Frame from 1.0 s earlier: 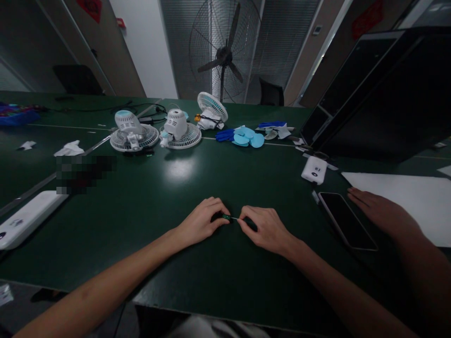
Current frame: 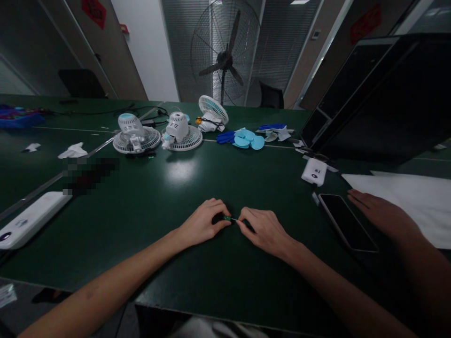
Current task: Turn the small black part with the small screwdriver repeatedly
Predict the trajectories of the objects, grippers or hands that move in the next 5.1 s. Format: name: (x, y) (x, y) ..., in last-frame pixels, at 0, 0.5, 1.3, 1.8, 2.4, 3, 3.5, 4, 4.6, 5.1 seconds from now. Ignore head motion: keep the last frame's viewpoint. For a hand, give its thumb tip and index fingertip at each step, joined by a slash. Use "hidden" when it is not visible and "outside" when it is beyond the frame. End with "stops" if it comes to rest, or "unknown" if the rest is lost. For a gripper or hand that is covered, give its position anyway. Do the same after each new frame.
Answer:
small black part: (225, 218) (223, 220) (136, 172) (118, 177) (118, 177) (118, 177) (118, 177) (118, 177) (118, 177) (130, 178)
left hand: (231, 223)/(229, 220) (230, 225)/(229, 220) (139, 176)/(136, 172) (112, 177)/(112, 175) (109, 176)/(108, 171) (115, 175)/(111, 171) (119, 175)/(114, 173) (118, 177)/(114, 175) (114, 176)/(111, 176) (119, 177)/(114, 179)

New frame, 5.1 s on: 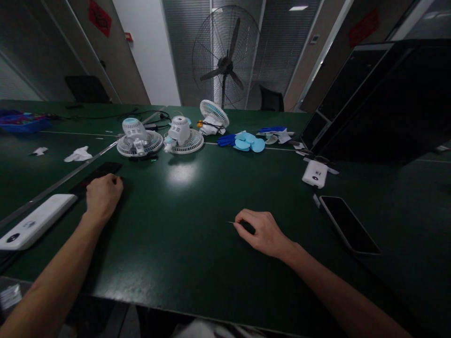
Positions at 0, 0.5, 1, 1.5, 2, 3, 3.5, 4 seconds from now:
small black part: (134, 180) (145, 181) (226, 213) (226, 215) (225, 215) (225, 217) (152, 179) (140, 178)
small dark-handled screwdriver: (245, 224) (245, 224) (253, 218) (251, 219) (247, 218) (246, 219) (249, 217) (248, 216)
left hand: (123, 180)/(118, 181) (147, 181)/(144, 180) (228, 215)/(230, 214) (228, 219)/(230, 215) (230, 221)/(230, 218) (229, 225)/(230, 220) (154, 182)/(154, 178) (135, 185)/(131, 181)
right hand: (237, 225)/(237, 226) (238, 225)/(237, 227) (246, 219)/(242, 217) (244, 219)/(244, 220) (240, 219)/(240, 220) (237, 218)/(235, 220) (242, 216)/(240, 218) (241, 216)/(239, 218)

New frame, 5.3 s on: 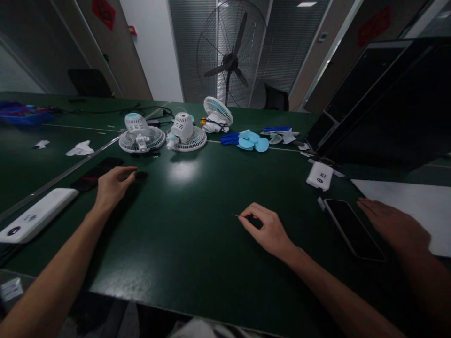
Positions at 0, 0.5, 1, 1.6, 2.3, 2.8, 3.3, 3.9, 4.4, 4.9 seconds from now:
small black part: (141, 175) (142, 174) (142, 174) (141, 175) (190, 195) (221, 219) (220, 220) (221, 222) (192, 196) (138, 174)
small dark-handled screwdriver: (251, 219) (250, 219) (250, 220) (249, 221) (248, 222) (247, 223) (246, 224) (239, 231) (246, 223) (246, 224)
left hand: (136, 176)/(136, 169) (139, 177)/(139, 171) (138, 177)/(138, 171) (141, 178)/(138, 175) (188, 198)/(189, 195) (223, 224)/(226, 218) (225, 227)/(227, 222) (225, 228)/(228, 222) (190, 199)/(194, 196) (139, 178)/(138, 173)
right hand: (243, 219)/(241, 220) (243, 220)/(241, 221) (242, 220)/(240, 222) (241, 220)/(240, 222) (241, 221)/(238, 223) (240, 224)/(239, 226) (238, 223)/(237, 226) (231, 232)/(228, 232) (238, 223)/(234, 224) (238, 225)/(235, 226)

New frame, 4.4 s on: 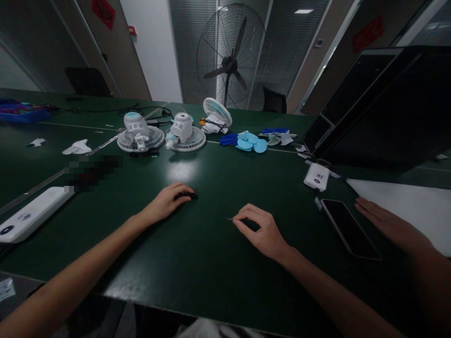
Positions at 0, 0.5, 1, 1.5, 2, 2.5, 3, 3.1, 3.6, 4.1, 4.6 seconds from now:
small black part: (192, 195) (137, 173) (136, 174) (136, 174) (136, 173) (136, 173) (137, 175) (136, 173) (173, 193) (223, 221) (222, 222)
left hand: (189, 198)/(193, 195) (138, 177)/(137, 172) (126, 182)/(123, 181) (134, 173)/(131, 171) (138, 173)/(136, 171) (137, 173)/(134, 172) (136, 174)/(133, 173) (138, 174)/(134, 172) (148, 177)/(146, 177) (224, 227)/(228, 222) (225, 228)/(228, 223)

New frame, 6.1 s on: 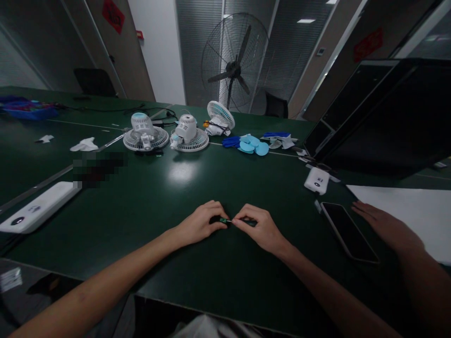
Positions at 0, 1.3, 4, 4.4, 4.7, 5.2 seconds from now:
small black part: (223, 221) (219, 222) (137, 170) stops
small dark-handled screwdriver: (245, 222) (237, 228) hidden hidden (212, 265) (215, 264)
left hand: (228, 228)/(229, 223) (226, 228)/(227, 224) (131, 173)/(136, 167) (131, 173)/(134, 169) (129, 171)/(125, 167) (133, 172)/(132, 166)
right hand: (235, 221)/(235, 223) (229, 230)/(224, 226) unknown

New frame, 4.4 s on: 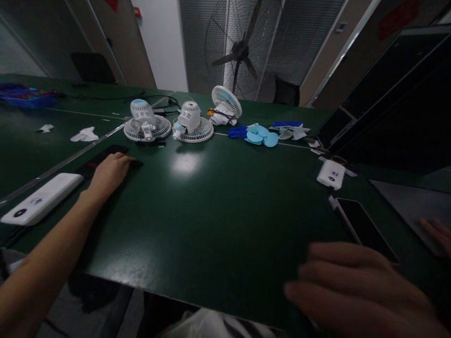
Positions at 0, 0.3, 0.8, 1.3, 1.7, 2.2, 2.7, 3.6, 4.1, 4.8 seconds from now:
small black part: (136, 163) (136, 163) (136, 163) (137, 162) (137, 163) (139, 163) (142, 162) (228, 214) stops
small dark-handled screwdriver: hidden (218, 265) (221, 264) (221, 264) (221, 264) (222, 264) (230, 250) (257, 219) stops
left hand: (130, 165)/(134, 161) (129, 163)/(125, 159) (132, 165)/(131, 158) (132, 165)/(131, 159) (133, 166)/(132, 159) (136, 167)/(136, 162) (142, 164)/(139, 161) (232, 218)/(236, 214) (231, 221)/(238, 211) (231, 222)/(238, 212)

